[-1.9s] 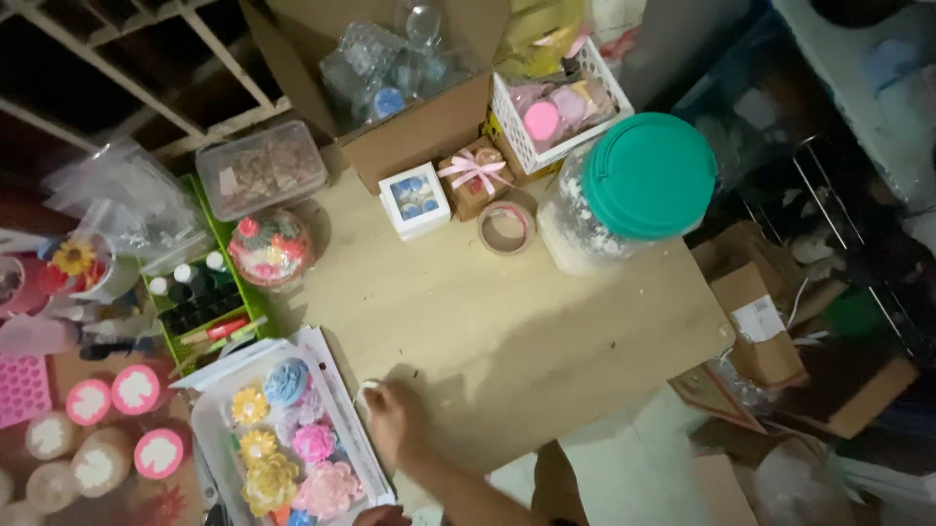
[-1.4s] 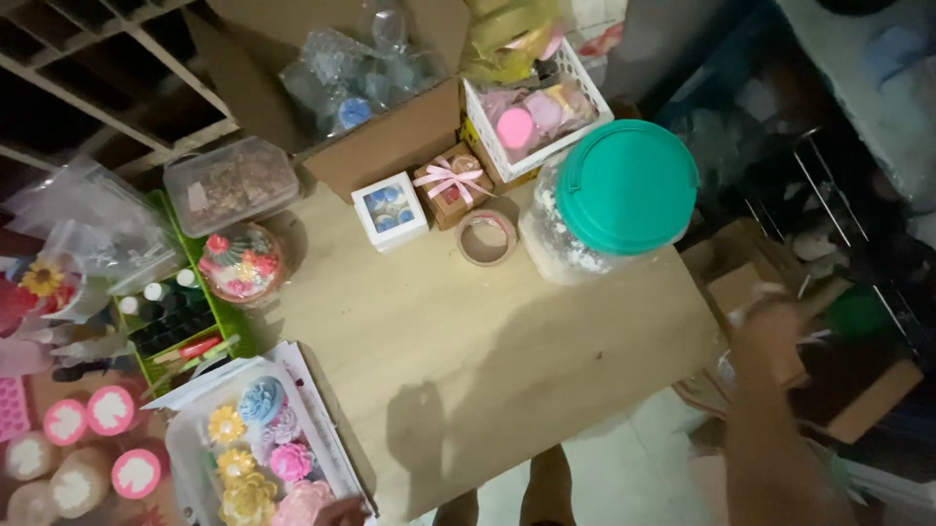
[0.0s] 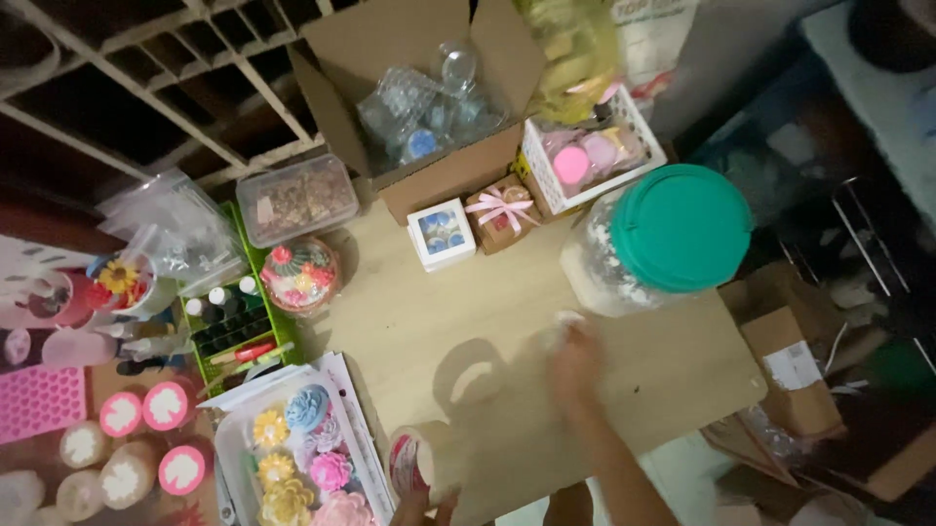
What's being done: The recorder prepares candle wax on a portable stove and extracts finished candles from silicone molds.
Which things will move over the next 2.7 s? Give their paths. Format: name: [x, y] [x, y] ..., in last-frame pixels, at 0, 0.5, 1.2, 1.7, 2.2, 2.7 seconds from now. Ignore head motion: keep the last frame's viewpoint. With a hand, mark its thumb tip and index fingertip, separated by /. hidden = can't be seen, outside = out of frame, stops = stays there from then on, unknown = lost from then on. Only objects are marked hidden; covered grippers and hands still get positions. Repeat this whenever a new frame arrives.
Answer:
white tissue: [567, 323] [625, 336] [801, 361] [716, 318] [659, 353] [606, 414]
roll of tape: [459, 370] [501, 306] [512, 291] stops
right hand: [572, 332]/[577, 328] [646, 328]/[646, 328] [735, 351]/[725, 345] [728, 314]/[717, 302] [664, 343]/[662, 335] [609, 399]/[604, 392]

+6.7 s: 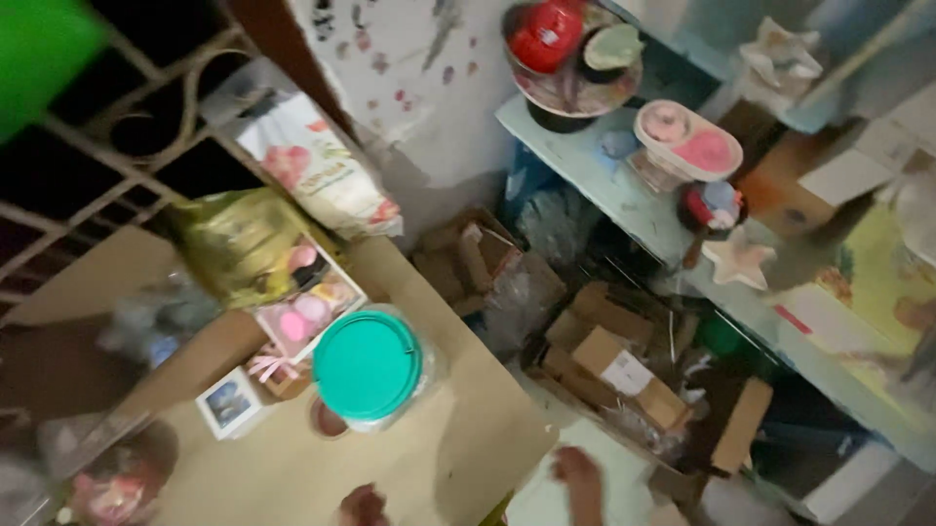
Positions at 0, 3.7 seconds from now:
left hand: [393, 495]/[390, 476] outside
right hand: [557, 459]/[551, 467] [325, 382]/[315, 328]

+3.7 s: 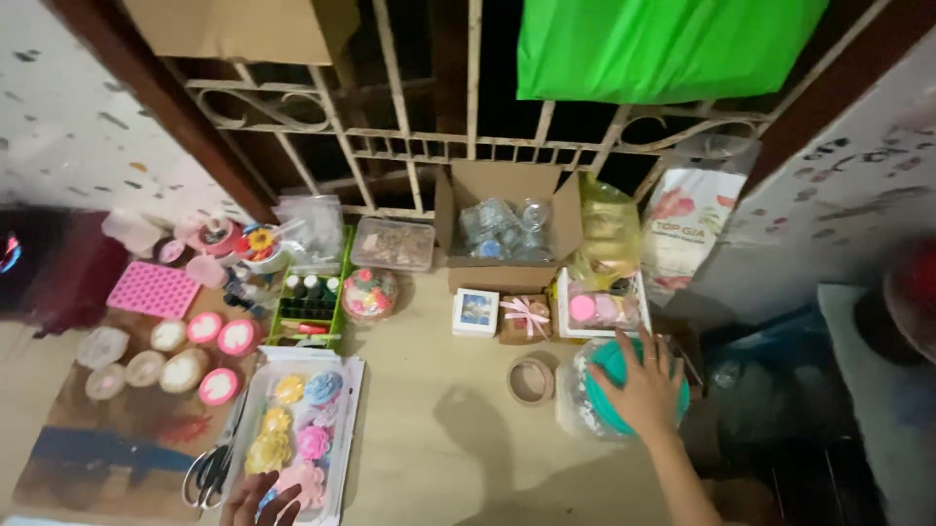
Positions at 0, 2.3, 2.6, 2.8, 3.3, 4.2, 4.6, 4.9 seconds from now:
large beige silicone mold: [184, 371] [184, 371] [184, 371] [184, 371] [189, 369] outside outside outside
white flower candle: [180, 373] [180, 373] [180, 373] [180, 373] [185, 369] outside outside outside
right hand: [591, 370]/[618, 330] [256, 444]/[261, 438] [140, 341]/[154, 333] [183, 326]/[195, 337] [170, 388]/[202, 358] outside outside outside

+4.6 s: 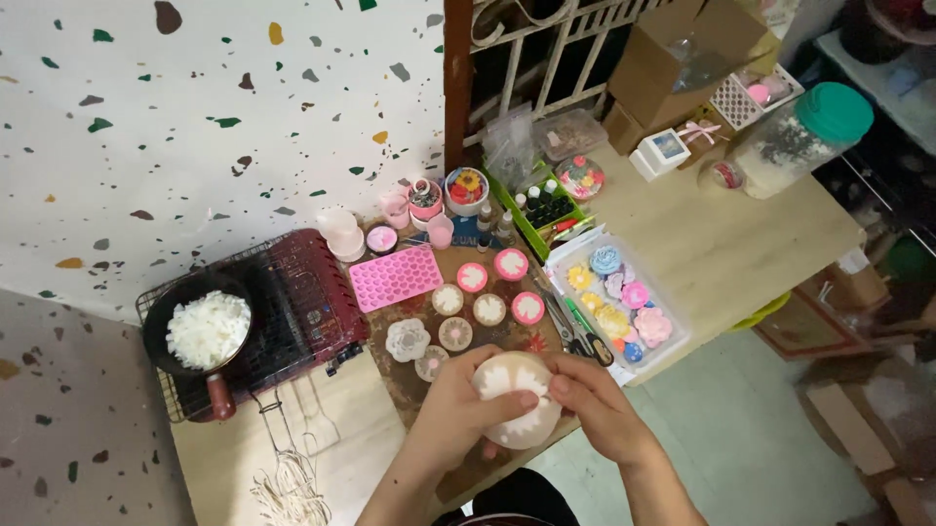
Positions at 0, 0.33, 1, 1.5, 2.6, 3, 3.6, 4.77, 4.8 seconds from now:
large beige silicone mold: [518, 399] [510, 373] [505, 364] [497, 359] [500, 355] [521, 361] [533, 349] [516, 366] [516, 366]
white flower candle: [515, 399] [507, 369] [501, 359] [496, 362] [499, 358] [521, 367] [536, 355] [518, 372] [518, 372]
left hand: [533, 396]/[530, 375] [533, 383]/[517, 351] [530, 367]/[512, 334] [502, 339]/[503, 333] [499, 345]/[508, 332] [523, 349]/[525, 338] [529, 346]/[530, 332] [514, 345]/[523, 343] [513, 346]/[524, 344]
right hand: [555, 384]/[531, 374] [543, 394]/[534, 380] [538, 379]/[517, 360] [519, 394]/[511, 373] [537, 369]/[522, 361] [539, 389]/[533, 368] [539, 392]/[544, 372] [538, 397]/[536, 389] [539, 398]/[536, 388]

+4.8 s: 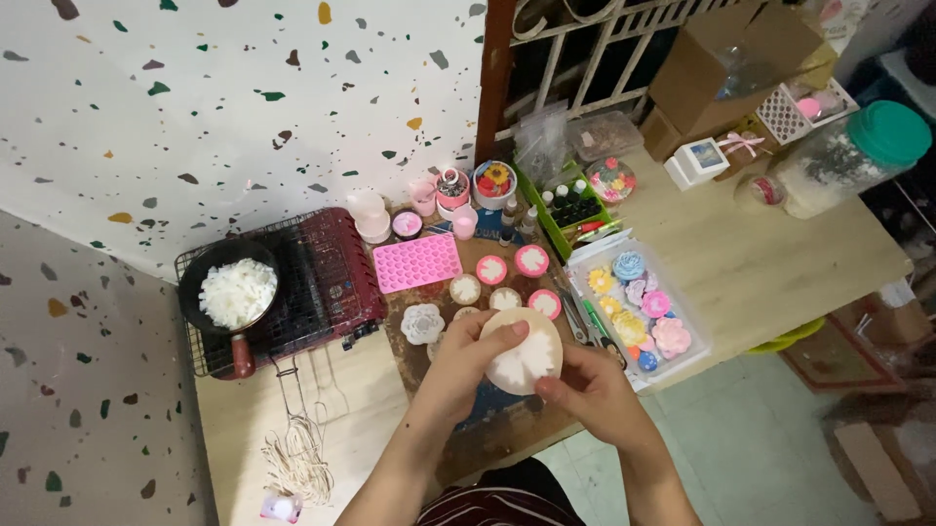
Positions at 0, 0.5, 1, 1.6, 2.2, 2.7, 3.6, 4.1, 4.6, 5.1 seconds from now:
large beige silicone mold: [521, 351] [533, 344] [527, 349] [540, 337] [539, 367] [534, 357] [531, 338] [522, 333] [509, 331] [492, 338]
white flower candle: [522, 357] [536, 350] [527, 353] [541, 343] [542, 370] [535, 364] [535, 352] [630, 350] [714, 302] [666, 312]
left hand: [519, 328]/[531, 329] [527, 326]/[531, 323] [517, 324]/[534, 321] [508, 330]/[517, 316] [498, 336]/[524, 330] [495, 330]/[516, 325] [504, 331]/[515, 321] [502, 333]/[503, 325] [481, 330]/[484, 325] [464, 340]/[467, 335]
right hand: [541, 385]/[539, 376] [540, 380]/[540, 356] [551, 382]/[536, 372] [569, 350]/[560, 320] [584, 341]/[553, 334] [577, 344]/[545, 329] [511, 366]/[550, 327] [689, 368]/[621, 315] [752, 308]/[708, 285] [666, 314]/[674, 311]

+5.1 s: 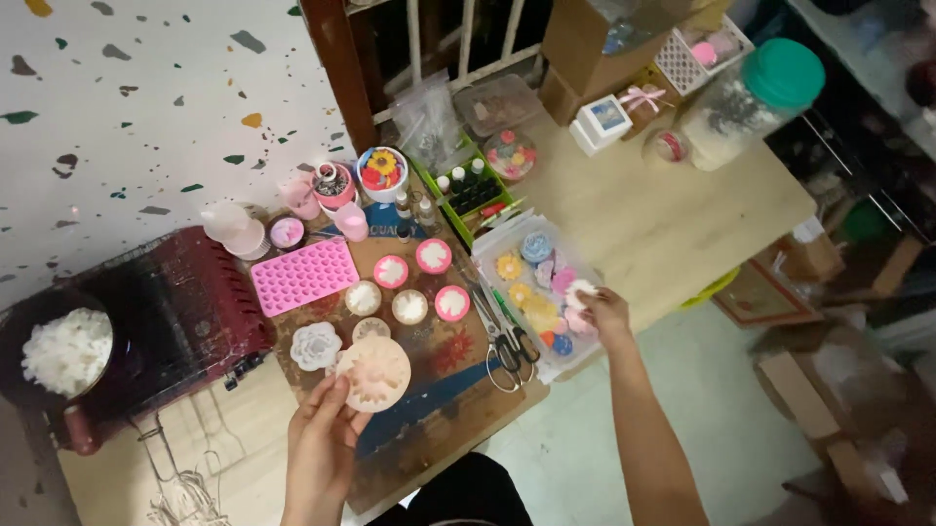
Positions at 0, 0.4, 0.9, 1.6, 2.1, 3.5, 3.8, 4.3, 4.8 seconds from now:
large beige silicone mold: [373, 374] [377, 386] [374, 400] hidden hidden hidden hidden hidden hidden
white flower candle: [581, 295] [513, 267] [506, 269] [502, 278] stops
round pink silicone mold: [452, 302] [452, 302] [452, 302] [425, 312] [418, 384] [366, 435] [346, 426] [338, 434] [331, 414]
left hand: [336, 385]/[343, 375] [343, 396]/[353, 387] [346, 409]/[358, 398] [401, 353]/[394, 348] [416, 387]/[413, 368] [369, 446]/[381, 413] [339, 442]/[366, 404] [339, 443]/[340, 414] [321, 427]/[330, 400]
right hand: [584, 294]/[594, 287] [519, 269]/[527, 264] [514, 275]/[521, 265] [418, 334]/[431, 289] [444, 380]/[447, 376] [401, 425]/[402, 418] [393, 420]/[387, 415] [366, 430]/[382, 417] [381, 410]/[383, 396]

